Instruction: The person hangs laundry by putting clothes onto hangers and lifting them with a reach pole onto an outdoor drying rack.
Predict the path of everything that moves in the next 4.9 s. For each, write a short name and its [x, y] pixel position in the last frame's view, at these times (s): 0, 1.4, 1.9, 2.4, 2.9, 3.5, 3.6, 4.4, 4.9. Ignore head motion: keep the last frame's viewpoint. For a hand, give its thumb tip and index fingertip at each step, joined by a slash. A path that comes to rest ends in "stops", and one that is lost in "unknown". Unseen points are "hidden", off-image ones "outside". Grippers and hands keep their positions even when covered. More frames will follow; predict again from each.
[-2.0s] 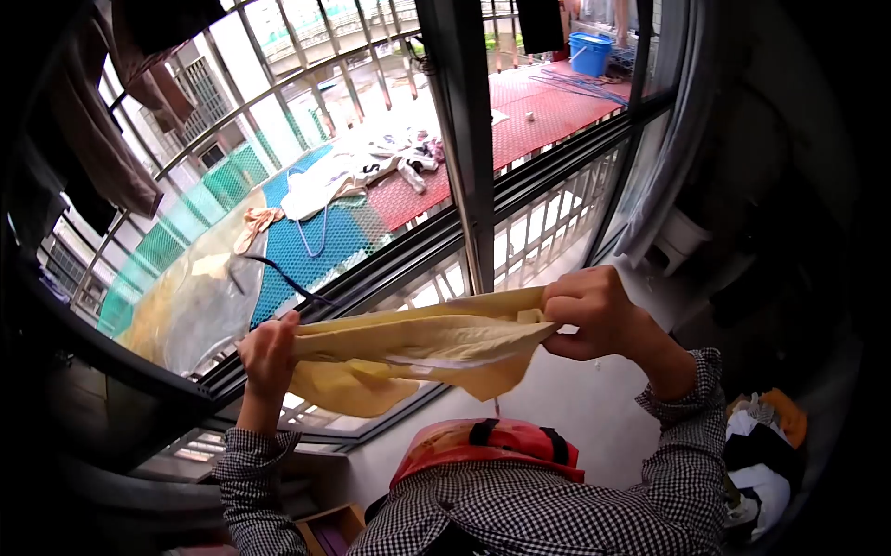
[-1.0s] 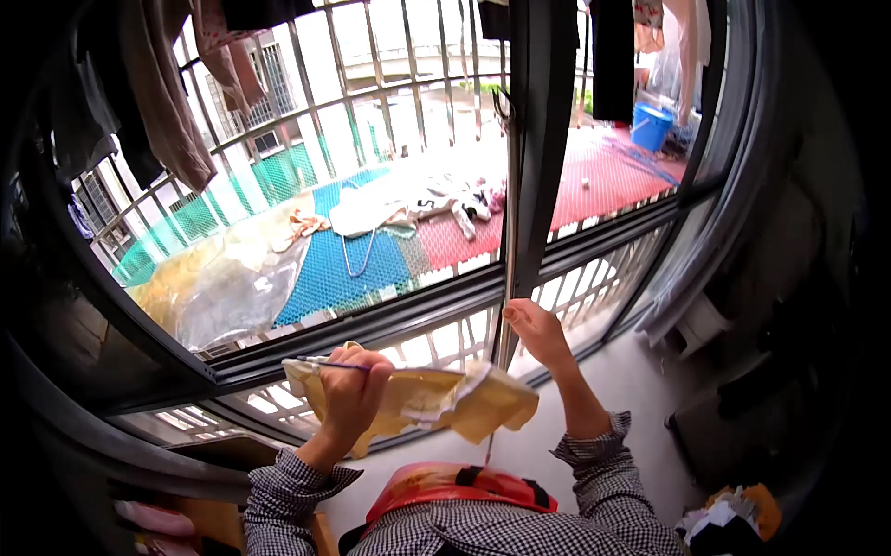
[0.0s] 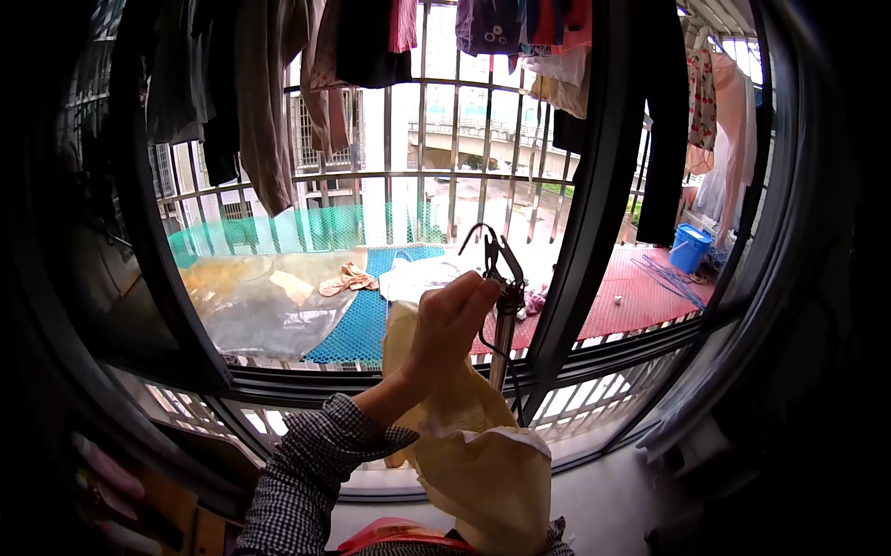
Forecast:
yellow pants: [471, 445] [426, 120] outside [430, 7] [438, 97] stops
metal reach pole: [500, 361] [499, 330] [500, 167] [487, 158] [483, 158] [503, 198] [498, 234] [513, 349] [523, 380]
left hand: [494, 284]/[476, 314] [507, 181]/[508, 173] [515, 198]/[490, 174] [497, 201]/[483, 182] [492, 213]/[495, 200] [513, 265]/[525, 273] [518, 267]/[526, 265] [519, 418]/[513, 417] [492, 381]/[493, 377]
right hand: [481, 497]/[494, 492] [469, 504]/[468, 504] [504, 338]/[497, 322] [487, 324]/[482, 313] [481, 339]/[494, 320] [488, 418]/[501, 412] [481, 454]/[490, 455] [490, 458]/[493, 464] [494, 464]/[502, 467]

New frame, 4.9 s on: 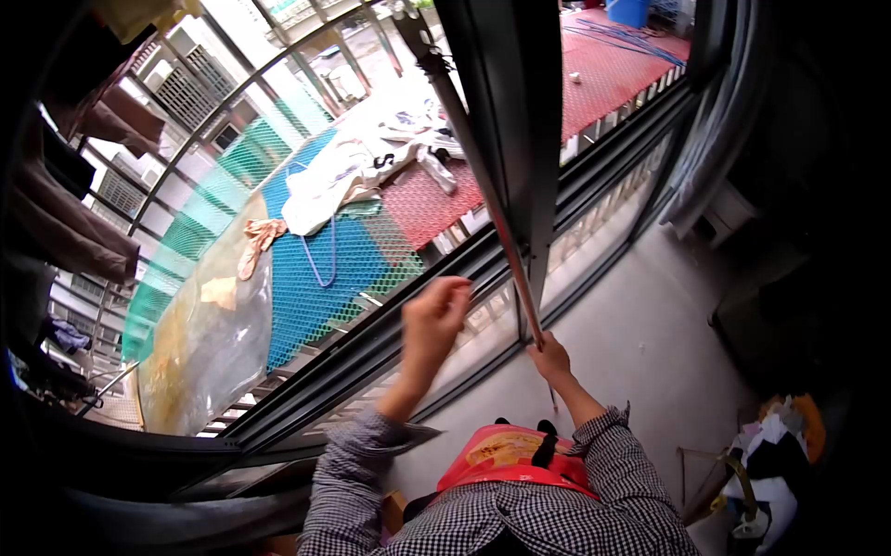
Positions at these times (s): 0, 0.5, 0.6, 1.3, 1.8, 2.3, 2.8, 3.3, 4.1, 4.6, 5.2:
metal reach pole: [507, 243] [575, 344] stops
lavender wire hanger: [317, 247] [307, 238] [292, 239] [700, 302] [849, 330] hidden hidden hidden hidden [847, 236] hidden
black pants: hidden hidden hidden [800, 265] [800, 265] [800, 265] [808, 251] [826, 234] [818, 169] [775, 233] [791, 270]
left hand: [462, 290]/[460, 281] [319, 262]/[314, 265] [298, 253]/[297, 257] [482, 547]/[501, 488] [779, 412]/[781, 410] [823, 289]/[827, 276] [838, 207]/[841, 199] unknown
right hand: [528, 347]/[538, 343] [547, 356]/[557, 341] [562, 367]/[568, 356] [629, 410]/[631, 393] unknown

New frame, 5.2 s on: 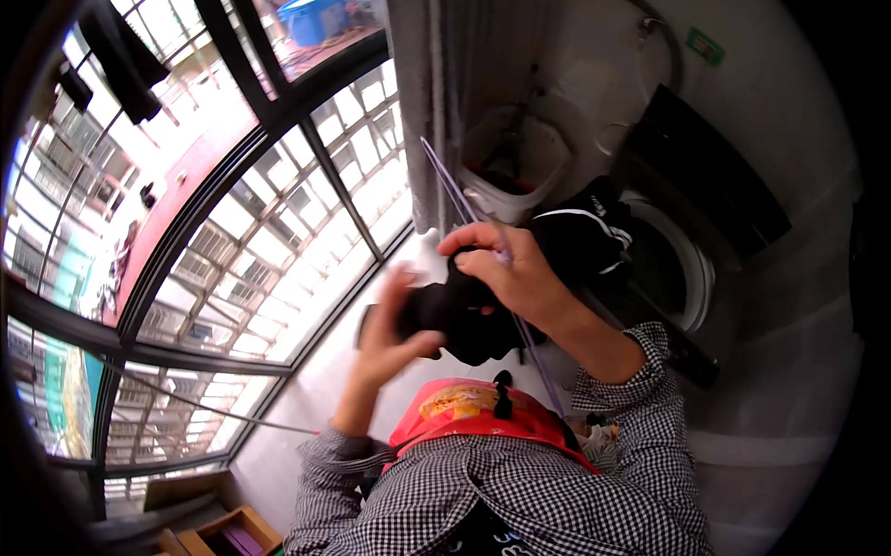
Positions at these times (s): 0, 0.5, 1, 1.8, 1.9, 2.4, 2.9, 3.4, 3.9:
lavender wire hanger: [494, 264] [418, 327] [313, 366] [196, 395] [198, 360] [231, 295] [232, 257] [267, 302] [346, 411]
black pants: [459, 317] [393, 363] [360, 398] [346, 386] [339, 385] [314, 353] [271, 354] [321, 379] [329, 439]
left hand: [422, 321]/[407, 274] [321, 338]/[334, 316] [295, 391]/[291, 376] [256, 433]/[235, 424] [245, 436]/[247, 428] [239, 415]/[232, 411] [188, 450]/[185, 446] [237, 463]/[238, 444] [249, 479]/[255, 478]
right hand: [464, 258]/[445, 255] [401, 347]/[396, 317] [353, 406]/[319, 386] [218, 417]/[197, 413] [219, 396]/[199, 387] [226, 319]/[214, 316] [215, 269]/[207, 266] [272, 320]/[265, 316] [353, 385]/[337, 397]

